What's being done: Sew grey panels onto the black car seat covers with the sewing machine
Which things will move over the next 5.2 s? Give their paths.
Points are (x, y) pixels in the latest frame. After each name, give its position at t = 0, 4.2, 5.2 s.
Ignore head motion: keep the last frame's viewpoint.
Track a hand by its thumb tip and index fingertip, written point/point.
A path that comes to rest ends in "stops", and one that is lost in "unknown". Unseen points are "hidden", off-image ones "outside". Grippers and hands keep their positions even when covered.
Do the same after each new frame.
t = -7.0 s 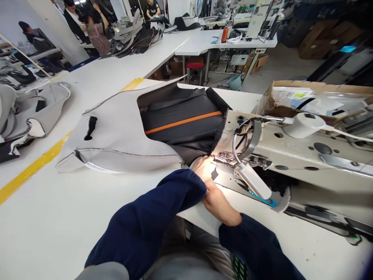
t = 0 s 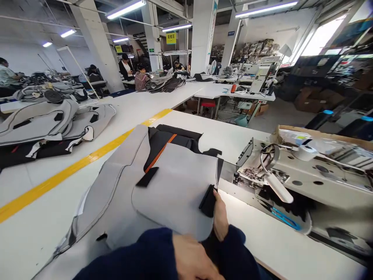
black and grey car seat cover with orange stripe: (149, 191) (176, 175) (181, 173)
left hand: outside/(229, 278) (225, 178)/(228, 173) (230, 191)/(233, 188)

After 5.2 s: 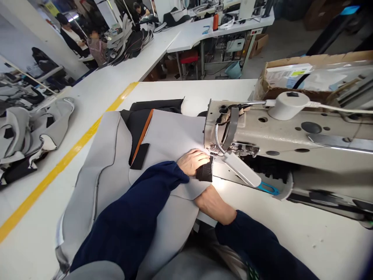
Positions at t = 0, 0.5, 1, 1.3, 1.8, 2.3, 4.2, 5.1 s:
black and grey car seat cover with orange stripe: (143, 163) (141, 154) (144, 155) (144, 161) (145, 160) (150, 156) (152, 168) (161, 149)
left hand: (203, 167)/(209, 162) (203, 154)/(208, 155) (195, 178)/(206, 169) (194, 176)/(204, 171) (198, 170)/(208, 168) (205, 166)/(209, 163) (176, 205)/(169, 201) (194, 153)/(194, 156)

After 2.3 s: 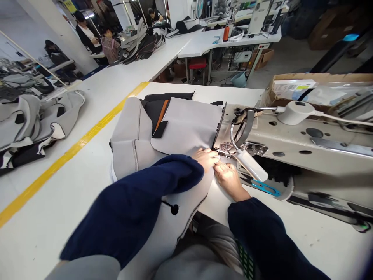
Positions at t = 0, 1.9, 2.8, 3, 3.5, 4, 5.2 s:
black and grey car seat cover with orange stripe: (160, 152) (163, 163) (172, 145) (172, 146) (166, 151) (170, 142) (168, 143)
left hand: (213, 165)/(216, 163) (183, 199)/(176, 196) (203, 152)/(203, 155) (201, 155)/(204, 155) (203, 158)/(202, 161) (214, 155)/(209, 155) (212, 160)/(215, 158)
right hand: (217, 168)/(213, 169) (198, 212)/(201, 202) (210, 190)/(204, 187) (213, 191)/(207, 177) (215, 184)/(207, 167) (215, 189)/(210, 166) (217, 179)/(212, 165)

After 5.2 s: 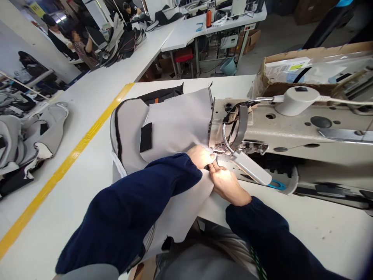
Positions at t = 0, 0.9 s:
left hand: (210, 160)/(213, 156) (206, 162)/(206, 161)

